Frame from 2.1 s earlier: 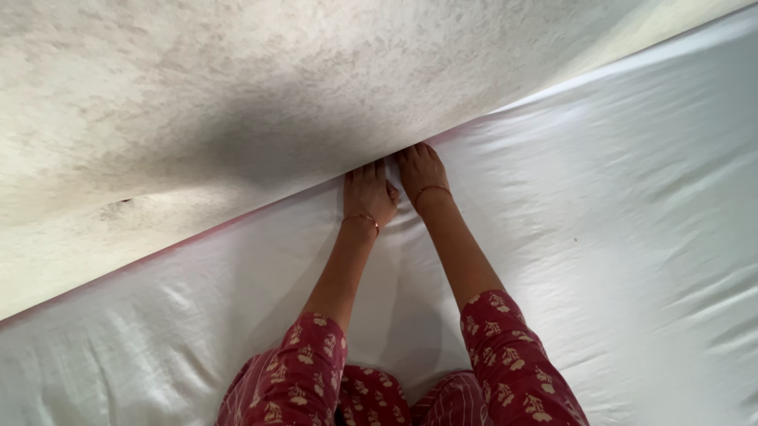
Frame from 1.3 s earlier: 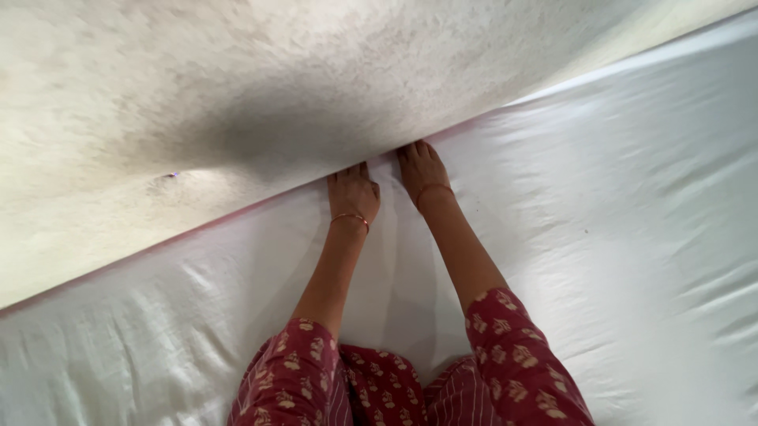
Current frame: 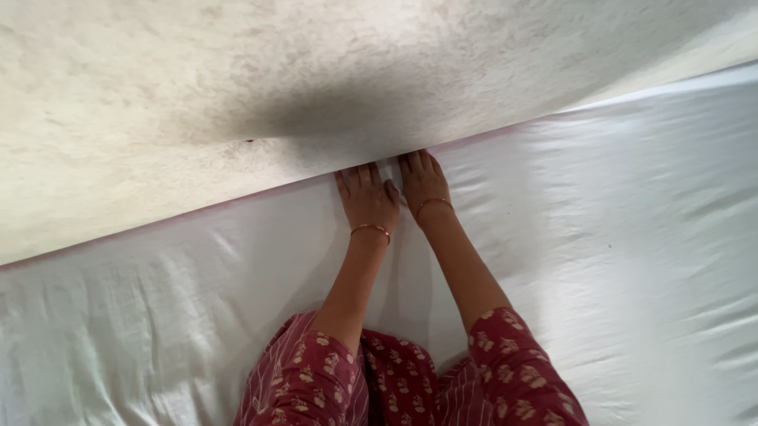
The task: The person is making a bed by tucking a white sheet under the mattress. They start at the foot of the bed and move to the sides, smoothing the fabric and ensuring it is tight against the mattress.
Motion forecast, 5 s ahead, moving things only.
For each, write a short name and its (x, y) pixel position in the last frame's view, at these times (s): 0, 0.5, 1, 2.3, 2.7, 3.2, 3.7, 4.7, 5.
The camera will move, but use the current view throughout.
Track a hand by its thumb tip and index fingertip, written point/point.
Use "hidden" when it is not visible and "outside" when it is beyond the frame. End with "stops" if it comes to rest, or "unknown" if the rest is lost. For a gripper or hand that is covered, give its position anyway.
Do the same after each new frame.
white bed sheet: (563, 260) (560, 260) (558, 263) (505, 369) stops
left hand: (390, 184)/(369, 162) (373, 188)/(358, 163) (371, 187)/(360, 162) (421, 201)/(415, 171) (420, 200)/(414, 169) (451, 229)/(445, 198) (489, 312)/(500, 285) (342, 385)/(351, 356) (389, 307)/(400, 280)
right hand: (407, 183)/(403, 152) (399, 181)/(393, 155) (383, 193)/(374, 162) (425, 197)/(443, 167) (423, 194)/(441, 164) (444, 209)/(459, 172) (498, 306)/(519, 274) (312, 396)/(332, 359) (316, 385)/(335, 354)

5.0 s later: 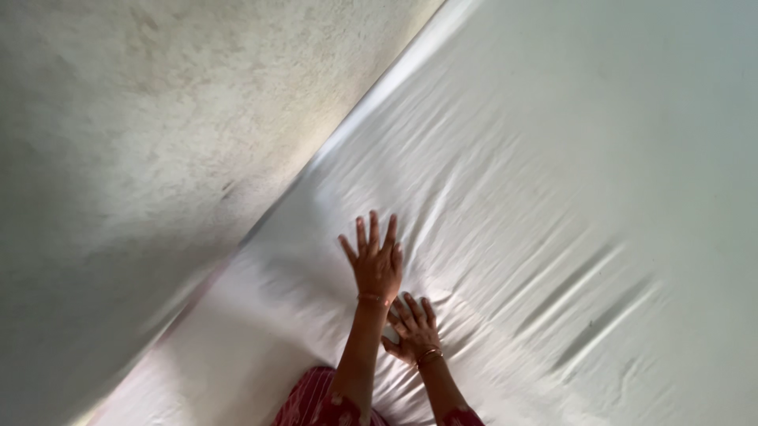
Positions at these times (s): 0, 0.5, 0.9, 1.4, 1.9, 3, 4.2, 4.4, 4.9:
left hand: (398, 244)/(393, 217) (425, 213)/(423, 186) (420, 217)/(418, 191) (422, 213)/(420, 186) (411, 222)/(399, 197) (391, 224)/(376, 199) (393, 228)/(378, 201) (389, 227)/(373, 201) (343, 214)/(329, 194)
right hand: (384, 332)/(384, 302) (425, 220)/(444, 192) (420, 222)/(439, 195) (423, 222)/(441, 195) (423, 215)/(443, 185) stops

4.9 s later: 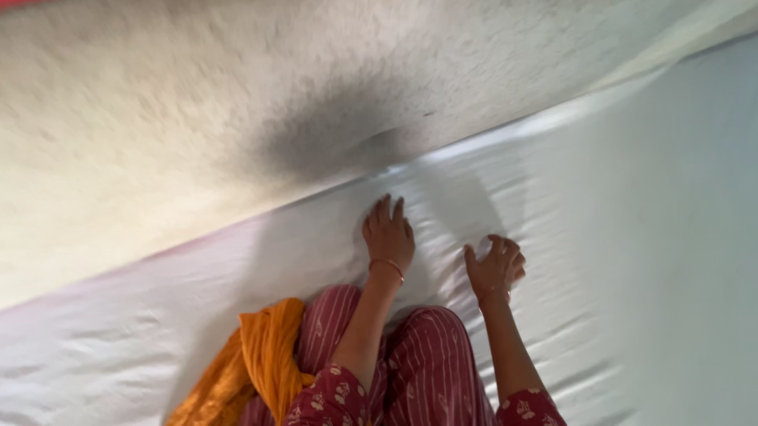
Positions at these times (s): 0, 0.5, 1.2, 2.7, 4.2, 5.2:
white bed sheet: (545, 278) (511, 248) (505, 252) (505, 249) (477, 262) (475, 270)
left hand: (405, 220)/(399, 199) (403, 306)/(402, 275) (370, 211)/(373, 194) (344, 203)/(338, 176) (323, 215)/(318, 181) (309, 236)/(295, 197)
right hand: (467, 250)/(491, 239) (402, 182)/(401, 171) (390, 172)/(393, 167) (369, 175)/(380, 163) (364, 198)/(354, 175) (335, 207)/(326, 185)

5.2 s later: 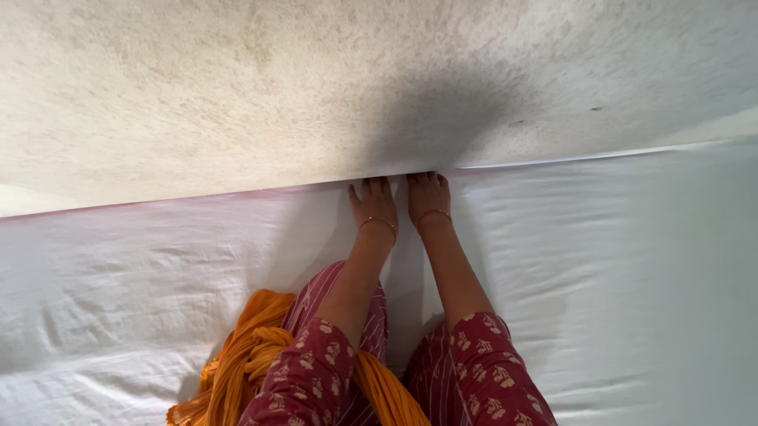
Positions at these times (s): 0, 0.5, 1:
left hand: (386, 215)/(382, 174) (372, 199)/(372, 167) (366, 203)/(359, 170)
right hand: (416, 194)/(412, 171) (402, 196)/(397, 176) (395, 199)/(394, 177)

